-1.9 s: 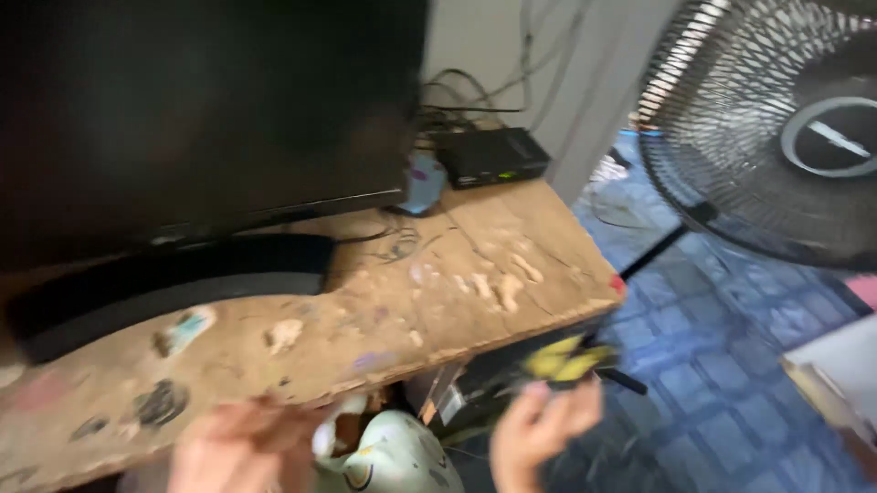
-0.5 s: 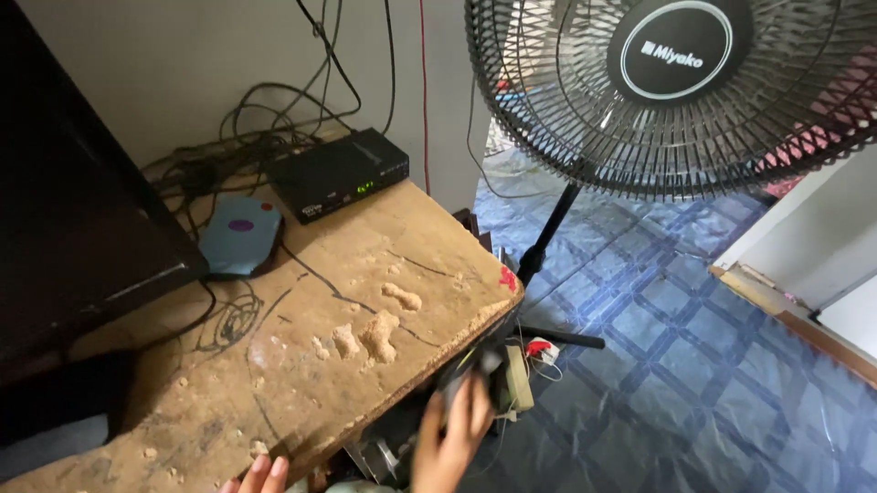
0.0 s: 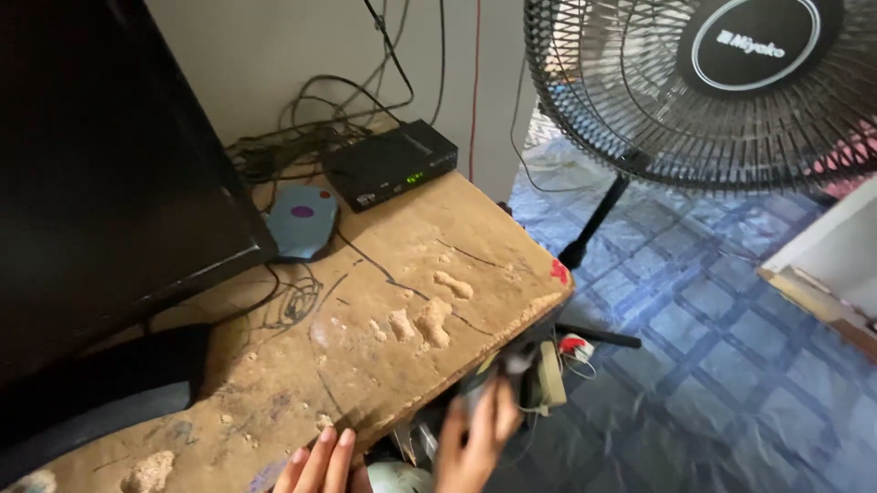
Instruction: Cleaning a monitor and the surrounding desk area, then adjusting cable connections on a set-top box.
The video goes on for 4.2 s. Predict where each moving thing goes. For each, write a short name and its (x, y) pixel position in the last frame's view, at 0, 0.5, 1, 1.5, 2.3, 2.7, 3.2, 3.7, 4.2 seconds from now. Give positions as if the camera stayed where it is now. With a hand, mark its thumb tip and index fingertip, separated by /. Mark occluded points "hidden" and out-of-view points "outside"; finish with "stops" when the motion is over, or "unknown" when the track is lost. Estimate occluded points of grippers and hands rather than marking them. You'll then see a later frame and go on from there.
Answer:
grey and yellow cleaning cloth: (496, 374) (485, 372) (491, 370) (506, 374) (519, 351) (523, 342) (525, 338) (523, 336) (519, 345)
left hand: (360, 465)/(347, 436) (356, 453)/(336, 428) (350, 460)/(334, 423) (347, 459)/(328, 429) (337, 464)/(322, 431) (340, 462)/(326, 430) (345, 462)/(324, 432) (334, 457)/(309, 430) (329, 453)/(304, 429)
right hand: (460, 403)/(493, 377) (461, 398)/(490, 373) (471, 382)/(500, 360) (494, 375)/(519, 357) (500, 367)/(525, 350) (495, 362)/(523, 343) (504, 355)/(526, 341) (504, 352)/(527, 336) (500, 362)/(523, 345)

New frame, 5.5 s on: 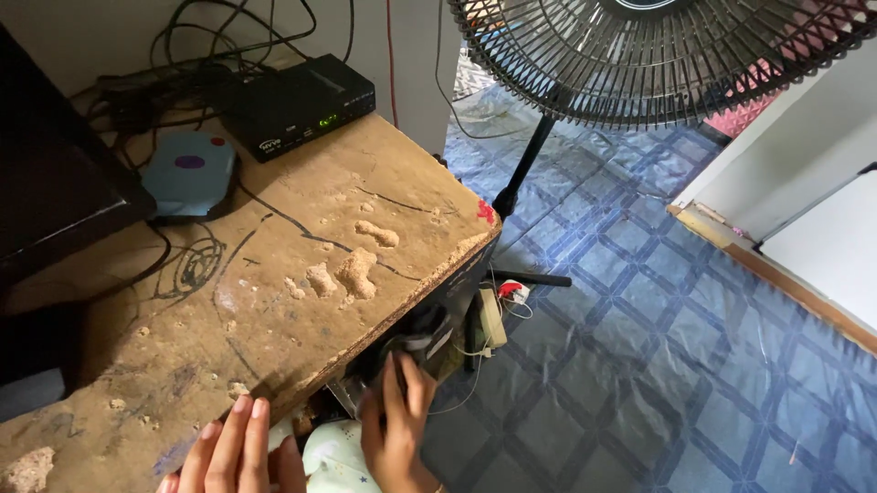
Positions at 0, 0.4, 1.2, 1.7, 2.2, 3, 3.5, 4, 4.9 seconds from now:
grey and yellow cleaning cloth: (414, 342) (417, 340) (433, 324) (434, 325) (457, 323) (461, 308) (445, 307) (436, 311) (418, 338)
left hand: (284, 437)/(258, 407) (286, 439)/(261, 407) (287, 443)/(267, 408) (290, 443)/(266, 411) (290, 442)/(263, 419) (269, 436)/(238, 417) unknown
right hand: (384, 382)/(399, 349) (384, 380)/(403, 349) (399, 364)/(423, 334) (406, 356)/(432, 328) (446, 335)/(467, 316) (442, 324)/(464, 304) (417, 340)/(443, 314) (404, 350)/(429, 320) (386, 380)/(411, 346)

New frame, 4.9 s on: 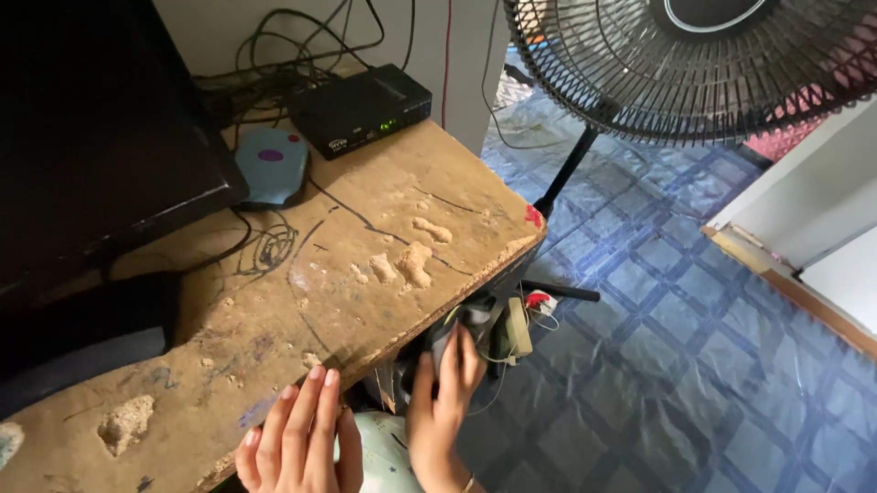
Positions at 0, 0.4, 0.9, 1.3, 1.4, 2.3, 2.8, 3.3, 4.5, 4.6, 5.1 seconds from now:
grey and yellow cleaning cloth: (459, 325) (451, 329) (460, 322) (473, 317) (468, 315) (471, 330) (527, 335) (106, 340) outside outside (52, 338)
left hand: (338, 407)/(323, 375) (334, 409)/(320, 377) (334, 410)/(320, 378) (328, 407)/(320, 379) (327, 407)/(319, 379) (336, 421)/(325, 383) (341, 448)/(319, 401) outside outside outside outside
right hand: (427, 361)/(452, 331) (419, 367)/(445, 337) (434, 358)/(461, 332) (451, 338)/(479, 314) (445, 342)/(474, 316) (453, 348)/(482, 323) (517, 346)/(548, 325) (133, 380)/(92, 340) outside outside (39, 398)/(38, 351)

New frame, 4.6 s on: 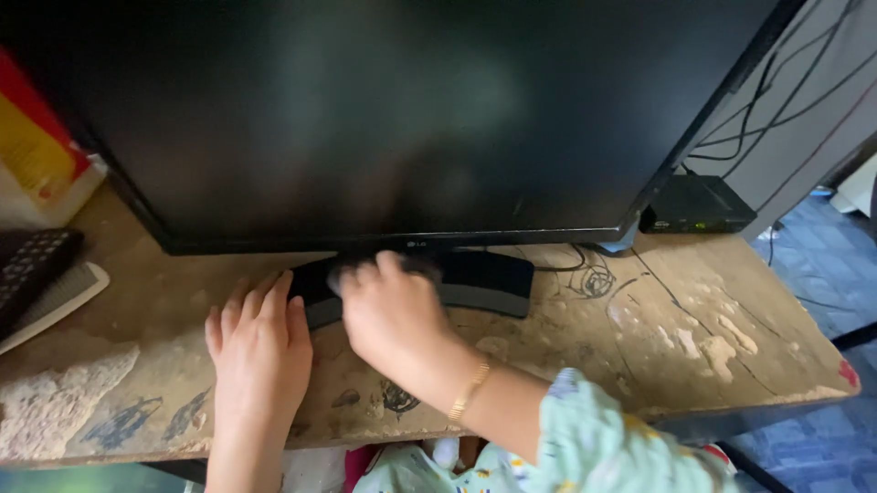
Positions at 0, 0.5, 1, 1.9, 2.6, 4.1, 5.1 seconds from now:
grey and yellow cleaning cloth: (391, 268) (471, 270) (392, 276) (480, 271) (481, 275) (411, 286) (473, 275)
left hand: (296, 303)/(280, 271) (289, 305)/(278, 272) (289, 313)/(278, 277) (290, 314)/(280, 276) (303, 315)/(281, 282) (292, 319)/(273, 284) (285, 327)/(273, 283)
right hand: (362, 305)/(360, 280) (451, 303)/(455, 274) (372, 318)/(365, 295) (472, 304)/(461, 270) (457, 309)/(454, 291) (404, 320)/(399, 295) (454, 317)/(450, 295)

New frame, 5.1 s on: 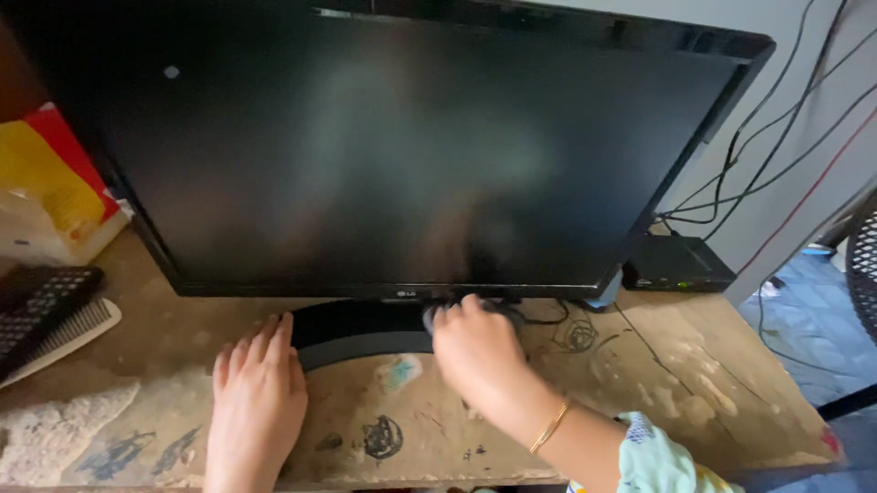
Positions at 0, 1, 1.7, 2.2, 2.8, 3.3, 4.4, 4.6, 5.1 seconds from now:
grey and yellow cleaning cloth: (466, 311) (506, 328) (478, 324) (439, 319) (467, 316) (495, 315) (499, 321) (478, 327) (474, 324)
right hand: (448, 351)/(445, 330) (512, 374)/(489, 343) (479, 370)/(463, 339) (444, 355)/(427, 331) (460, 354)/(451, 326) (478, 350)/(473, 323) (486, 358)/(479, 338) (482, 367)/(468, 338) (476, 362)/(462, 339)

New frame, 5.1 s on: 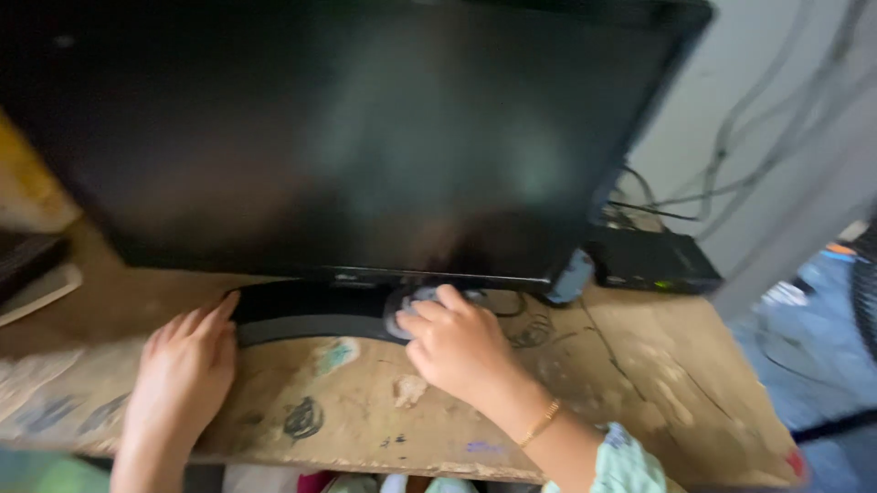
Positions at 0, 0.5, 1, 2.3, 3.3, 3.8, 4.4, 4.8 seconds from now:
grey and yellow cleaning cloth: (418, 304) (690, 357) (607, 228) (597, 251) (601, 257) (605, 261) (626, 266) (712, 255)
left hand: (228, 330)/(228, 290) (225, 302)/(240, 275) (579, 372)/(580, 318) (602, 374)/(562, 304) (608, 367)/(571, 291) (607, 365)/(574, 293) (601, 364)/(571, 292) (638, 381)/(613, 312)
right hand: (415, 341)/(406, 318) (707, 355)/(688, 324) (597, 261)/(583, 238) (585, 282)/(579, 269) (592, 293)/(577, 270) (602, 292)/(599, 282) (634, 276)/(627, 282) (708, 263)/(701, 251)

